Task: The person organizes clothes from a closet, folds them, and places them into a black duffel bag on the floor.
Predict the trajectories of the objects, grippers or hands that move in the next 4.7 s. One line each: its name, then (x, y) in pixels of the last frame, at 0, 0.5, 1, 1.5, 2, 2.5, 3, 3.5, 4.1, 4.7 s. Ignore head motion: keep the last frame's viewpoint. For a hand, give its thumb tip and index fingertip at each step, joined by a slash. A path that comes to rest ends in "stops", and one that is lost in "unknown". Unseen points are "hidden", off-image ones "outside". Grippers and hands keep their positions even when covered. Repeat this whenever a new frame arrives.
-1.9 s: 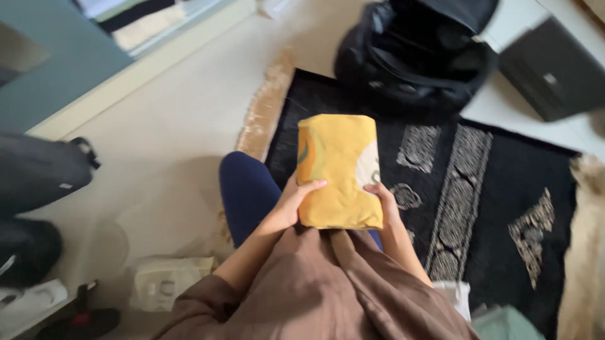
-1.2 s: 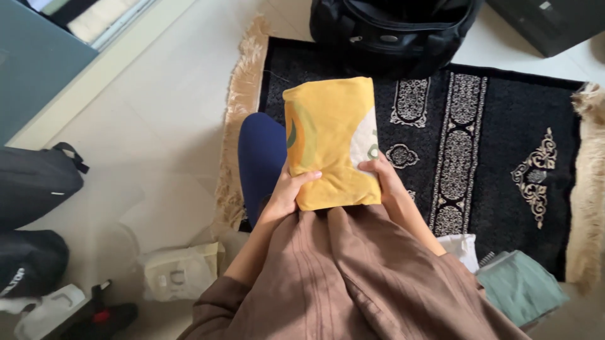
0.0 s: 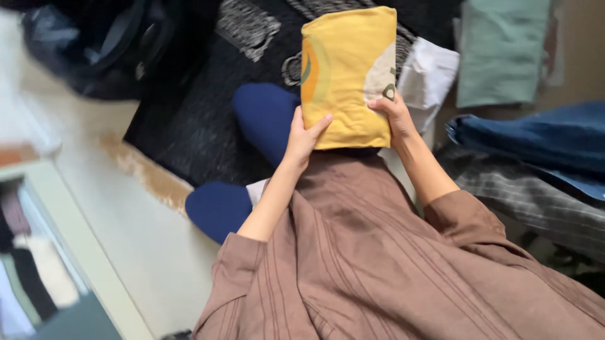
folded yellow printed garment: (349, 79) (386, 52) (384, 37) (379, 38) (338, 29) stops
folded beige checkered garment: hidden hidden hidden hidden hidden hidden hidden outside outside (10, 309)
left hand: (329, 118)/(319, 105) (365, 84)/(355, 72) (353, 79)/(344, 52) (346, 82)/(348, 66) (268, 107)/(265, 95) (205, 212)/(200, 203) (163, 243)/(158, 239) (118, 234)/(114, 235) (57, 276)/(53, 278) (36, 300)/(40, 298)
right hand: (370, 106)/(368, 84) (404, 71)/(406, 52) (392, 56)/(392, 47) (383, 67)/(396, 53) (331, 59)/(327, 48) (210, 131)/(201, 129) (154, 161)/(147, 163) (73, 213)/(70, 217) (11, 275)/(6, 274) (3, 296)/(6, 290)

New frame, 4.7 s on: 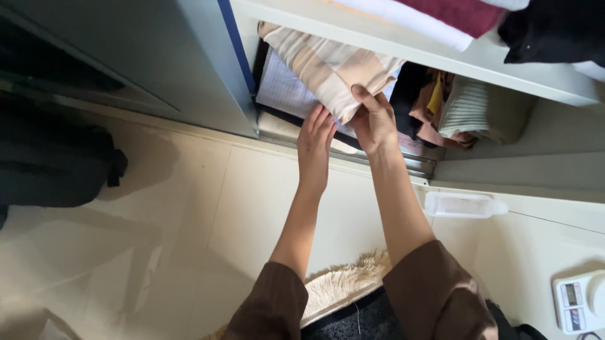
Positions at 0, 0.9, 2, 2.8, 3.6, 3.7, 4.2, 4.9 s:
folded beige checkered garment: (333, 68) (366, 195) outside outside outside outside outside outside
left hand: (327, 120)/(322, 103) (352, 236)/(342, 208) outside outside outside outside outside outside
right hand: (359, 89)/(360, 78) (412, 257)/(388, 228) outside outside outside outside outside outside

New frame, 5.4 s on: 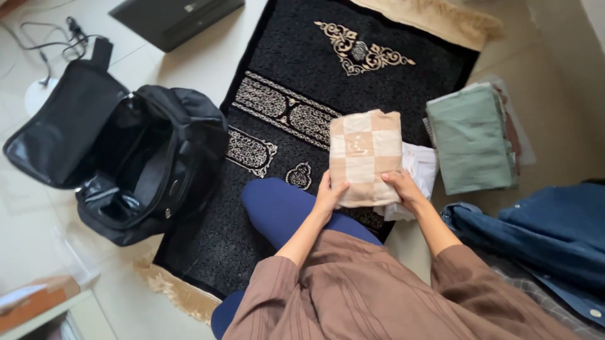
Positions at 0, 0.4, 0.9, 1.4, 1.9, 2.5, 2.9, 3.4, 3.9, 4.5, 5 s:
folded beige checkered garment: (365, 158) (370, 149) stops
left hand: (348, 181)/(340, 167) (348, 181)/(342, 163) (346, 182)/(346, 168) (345, 181)/(345, 169) (337, 178)/(334, 165) (267, 225)/(261, 214) (239, 319)/(229, 312) outside outside outside outside
right hand: (383, 174)/(380, 166) (387, 164)/(391, 155) (388, 167)/(402, 152) (387, 166)/(399, 150) (381, 161)/(388, 147) (345, 160)/(342, 148) (280, 213)/(272, 205) (240, 287)/(234, 284) (199, 315)/(195, 314) outside outside

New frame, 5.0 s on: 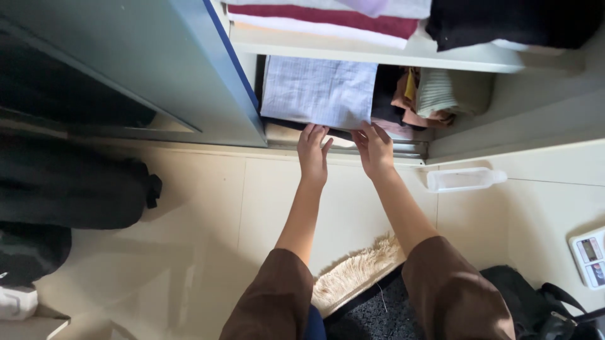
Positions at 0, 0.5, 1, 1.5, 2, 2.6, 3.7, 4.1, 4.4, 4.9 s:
folded pale lavender garment: (319, 92) (320, 97) (340, 116) (380, 225) outside outside outside outside outside outside
left hand: (320, 129)/(316, 121) (325, 107)/(317, 101) (335, 152)/(325, 135) (370, 258)/(362, 232) outside/(386, 334) outside outside outside outside outside
right hand: (365, 124)/(363, 122) (361, 116)/(356, 104) (378, 135)/(373, 122) (420, 252)/(417, 232) outside outside outside outside outside outside

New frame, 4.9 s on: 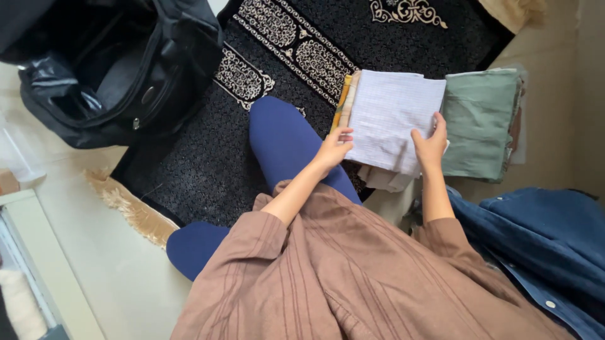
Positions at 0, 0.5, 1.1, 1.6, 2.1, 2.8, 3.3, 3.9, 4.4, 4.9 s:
folded pale lavender garment: (394, 120) (372, 102) stops
folded green ribbed garment: outside outside outside outside outside outside outside outside (49, 300) (90, 293)
left hand: (352, 144)/(352, 130) (317, 137)/(315, 123) (175, 193)/(167, 182) (104, 275)/(101, 271) (28, 315)/(28, 314) (17, 323)/(38, 311) (13, 325)/(15, 322) (46, 321)/(39, 314) (110, 279)/(106, 262) (142, 270)/(140, 249)
right hand: (414, 129)/(435, 112) (363, 122)/(371, 102) (271, 123)/(265, 105) (108, 199)/(97, 193) (19, 277)/(10, 278) (14, 290)/(28, 282) outside outside (115, 214)/(125, 211) (166, 213)/(166, 200)

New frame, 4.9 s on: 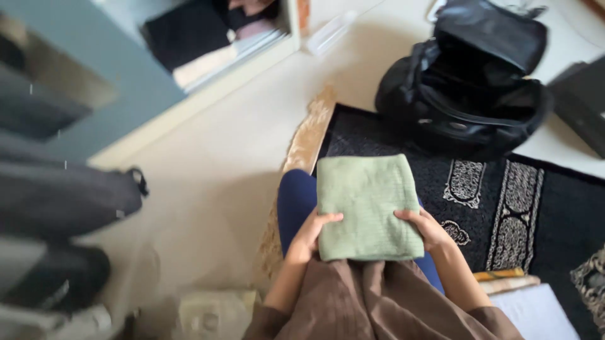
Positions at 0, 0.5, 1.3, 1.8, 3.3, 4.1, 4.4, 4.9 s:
folded green ribbed garment: (369, 208) (424, 232) outside outside outside hidden hidden hidden
left hand: (341, 219)/(341, 201) (382, 226)/(387, 213) (542, 321)/(538, 296) outside/(554, 328) (416, 213)/(417, 202) (284, 163)/(282, 158) (275, 143)/(272, 141) (242, 112)/(240, 112)
right hand: (398, 213)/(392, 202) (435, 254)/(430, 244) outside outside (493, 241)/(492, 227) (332, 130)/(326, 126) (302, 109)/(296, 108) (256, 89)/(251, 89)

